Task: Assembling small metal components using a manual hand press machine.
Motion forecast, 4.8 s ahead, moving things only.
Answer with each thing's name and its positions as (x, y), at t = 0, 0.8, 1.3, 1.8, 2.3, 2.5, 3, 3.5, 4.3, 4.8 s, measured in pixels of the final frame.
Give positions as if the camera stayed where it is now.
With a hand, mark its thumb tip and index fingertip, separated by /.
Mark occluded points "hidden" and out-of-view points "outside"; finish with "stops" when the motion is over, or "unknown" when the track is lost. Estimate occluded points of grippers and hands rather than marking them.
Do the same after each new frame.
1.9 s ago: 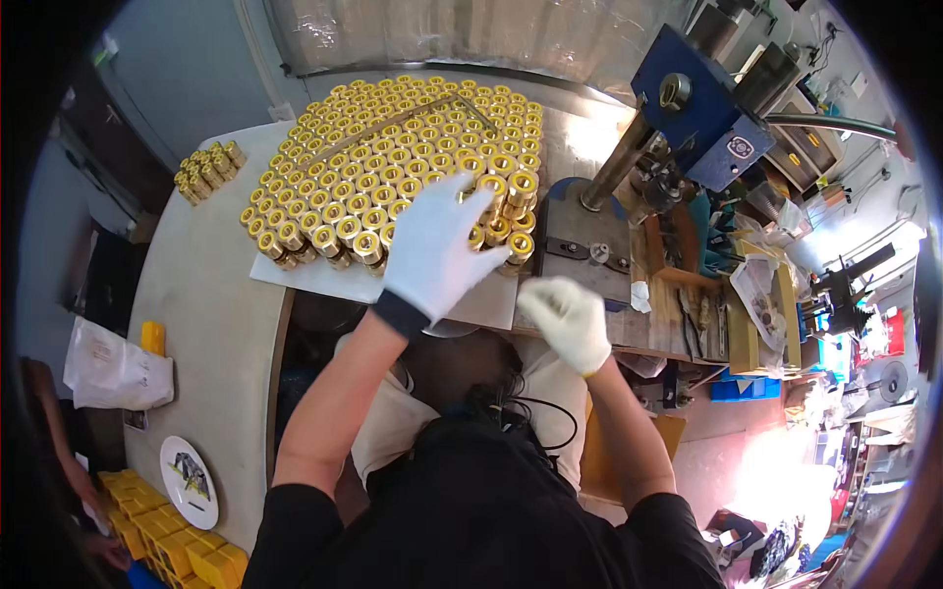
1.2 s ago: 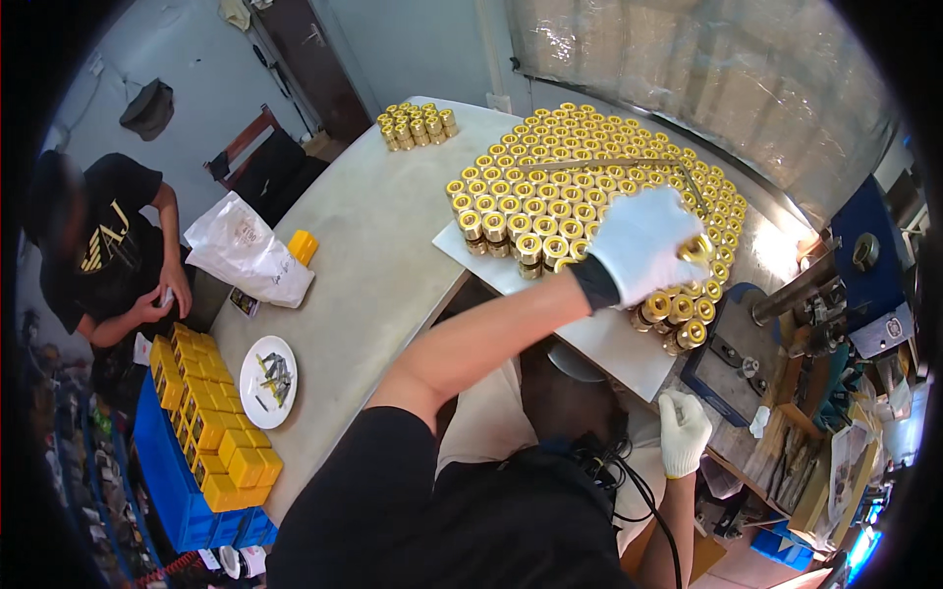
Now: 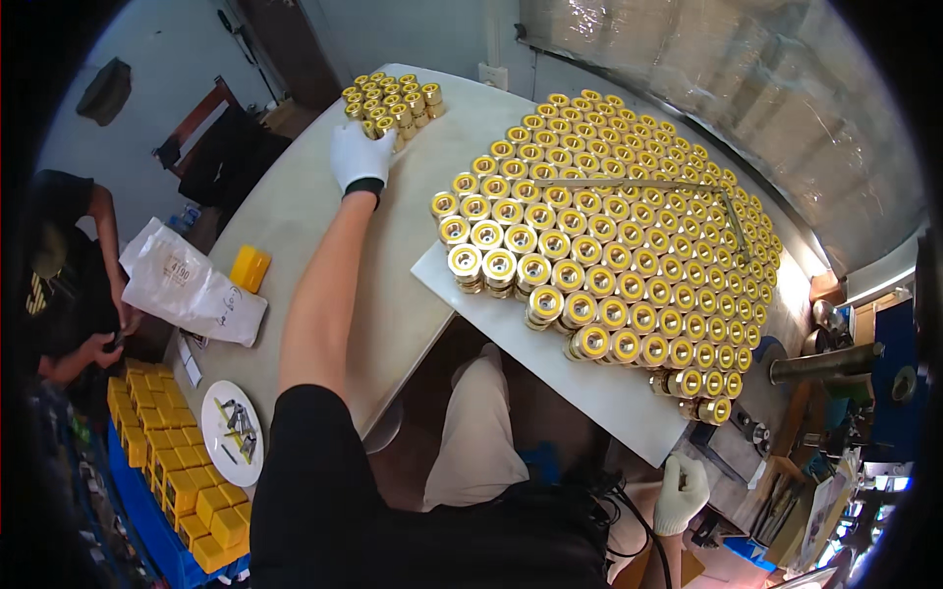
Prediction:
brass fitting: hidden (531, 291) (525, 278) (494, 305) (720, 419) (750, 415) (775, 434) stops
left hand: (396, 133)/(369, 121) (385, 151)/(378, 150) (542, 312)/(540, 302) (489, 323)/(481, 299) (718, 433)/(719, 405) (756, 422)/(760, 396) (713, 460)/(738, 427) (624, 496)/(636, 482) outside/(791, 573) (711, 463)/(727, 435)
right hand: (671, 461)/(673, 459) (669, 452)/(671, 451) (668, 450)/(670, 447) (670, 455)/(671, 450) (664, 454)/(663, 450) (663, 455)/(663, 452) (708, 490)/(709, 482) unknown

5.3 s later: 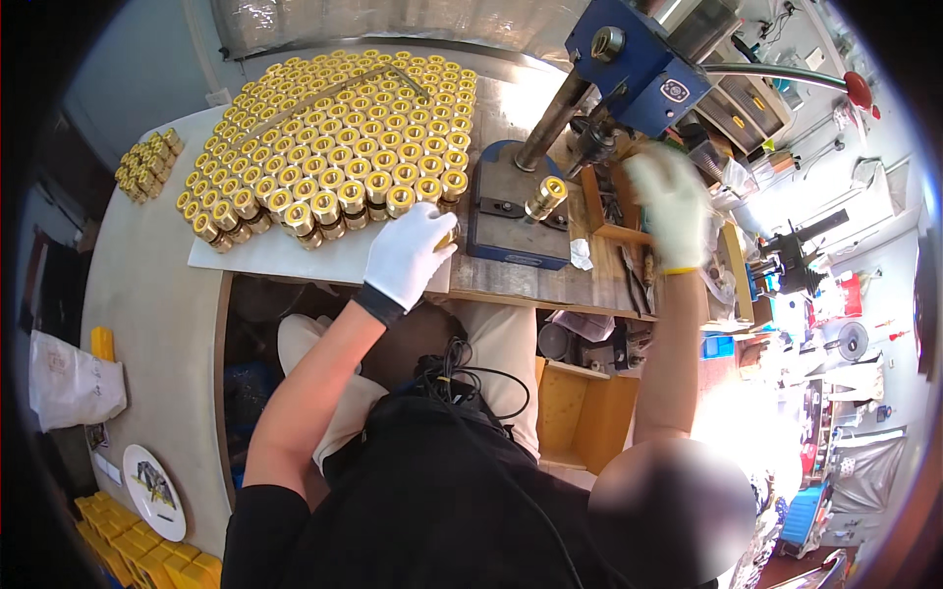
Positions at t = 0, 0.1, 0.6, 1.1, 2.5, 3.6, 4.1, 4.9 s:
brass fitting: (545, 199) (539, 197) (552, 202) (401, 270) (391, 246) stops
brass fitting: (442, 233) (437, 240) (386, 272) (426, 222) (540, 196) (540, 196) (540, 196) (506, 222)
brass fitting: hidden hidden hidden hidden (297, 221) (297, 221) (285, 226) (293, 265)
press lever with red knob: (785, 74) (785, 74) (785, 74) (785, 74) (763, 98) (698, 176) (772, 65) (772, 65)
left hand: (446, 247)/(447, 220) (437, 252)/(433, 226) (379, 290)/(363, 263) (412, 238)/(396, 209) (471, 348)/(472, 324) (524, 346)/(525, 298) (297, 239)/(285, 222) (282, 276)/(269, 266)
right hand: (632, 168)/(643, 145) (562, 192)/(579, 172) (544, 195)/(569, 188) (393, 272)/(416, 261) (835, 100)/(837, 103) (709, 250)/(722, 230) (696, 155)/(688, 131) (499, 227)/(518, 205)

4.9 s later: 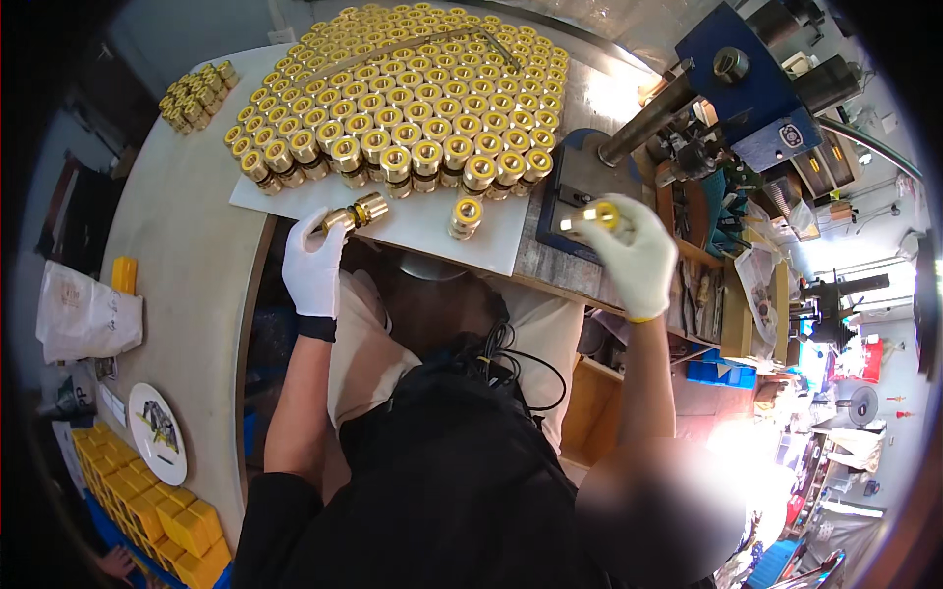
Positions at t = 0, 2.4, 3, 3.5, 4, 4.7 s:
brass fitting: (594, 219) (500, 214) stops
brass fitting: (354, 215) (634, 204) (634, 204) (634, 204) (637, 201) (504, 245)
brass fitting: hidden (405, 160) (405, 160) (398, 165) (384, 197) (391, 213)
press lever with red knob: (872, 143) (772, 225) (799, 230) (876, 151) stops
left hand: (338, 225)/(325, 212) (777, 404)/(789, 369) (478, 223)/(474, 201) (399, 184)/(385, 174) (382, 206)/(366, 170) (371, 231)/(355, 198)
right hand: (584, 223)/(604, 204) (728, 242)/(756, 229) (805, 307)/(821, 298) (741, 190)/(751, 175) (631, 196)/(654, 191) (489, 258)/(521, 225)

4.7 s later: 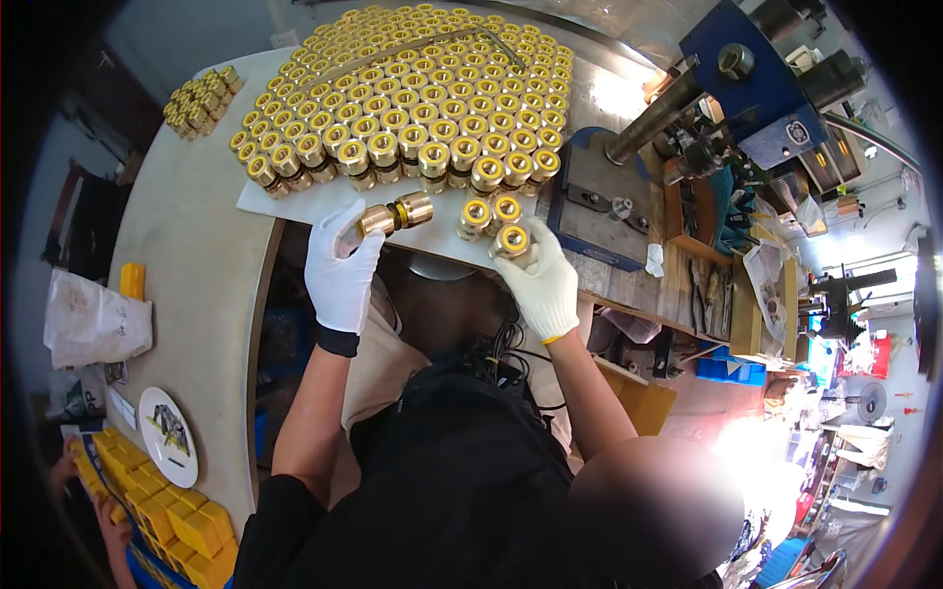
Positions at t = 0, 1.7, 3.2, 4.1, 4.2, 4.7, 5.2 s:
brass fitting: (474, 219) (474, 219) (474, 219) (474, 219) (480, 209) (491, 223) (271, 235)
brass fitting: (505, 212) (505, 212) (505, 212) (505, 212) (505, 212) (517, 212) (287, 220)
brass fitting: (511, 244) (495, 239) (495, 239) (495, 239) (497, 236) (508, 246) (278, 254)
brass fitting: (396, 215) (629, 196) (629, 196) (559, 236) (531, 233) (533, 239) (294, 234)
press lever with red knob: (877, 141) (873, 173) (884, 148) stops
left hand: (377, 234)/(361, 202) (557, 332)/(566, 311) (409, 312)/(411, 284) (490, 290)/(486, 231) (506, 269)/(509, 206) (536, 258)/(521, 228) (315, 231)/(291, 219)

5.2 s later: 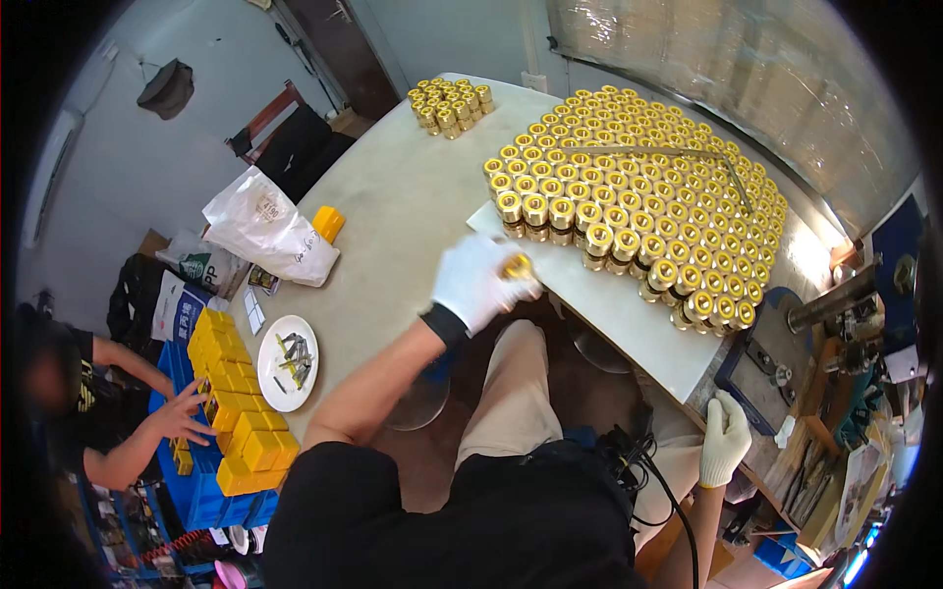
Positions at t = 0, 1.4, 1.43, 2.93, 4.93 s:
brass fitting: (497, 268) (395, 124) (398, 123) (413, 124) (413, 124)
brass fitting: (519, 264) (405, 120) (408, 119) (427, 129) (427, 129)
brass fitting: (497, 287) (398, 134) (401, 133) (412, 133) (412, 133)
brass fitting: (519, 278) (409, 131) (413, 130) (420, 141) (420, 141)
brass fitting: hidden hidden hidden (652, 271) (791, 365)
left hand: (537, 285)/(517, 262) (412, 129)/(387, 120) (414, 130)/(389, 119) (650, 285)/(664, 263) (621, 410)/(629, 404)
right hand: (715, 404)/(721, 394) (719, 417)/(723, 412) (719, 419)/(723, 414) (699, 403)/(704, 399) unknown

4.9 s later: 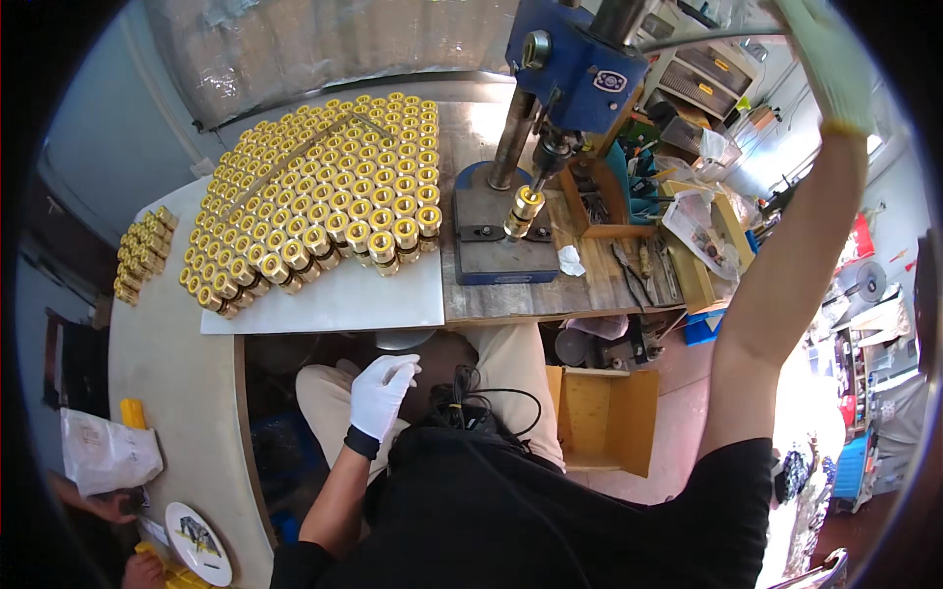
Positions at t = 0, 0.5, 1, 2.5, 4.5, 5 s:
brass fitting: (523, 212) (523, 212) (523, 212) (534, 212) (364, 288) (364, 288)
brass fitting: (382, 247) (382, 247) (382, 247) (380, 280) (524, 211) (524, 211)
press lever with red knob: hidden (673, 160) (659, 173) (744, 26) (733, 47) (686, 152)
left hand: (410, 369)/(415, 359) (692, 355)/(707, 301) (716, 331)/(705, 296) (374, 294)/(359, 272) (444, 364)/(441, 337) (768, 341)/(771, 277)

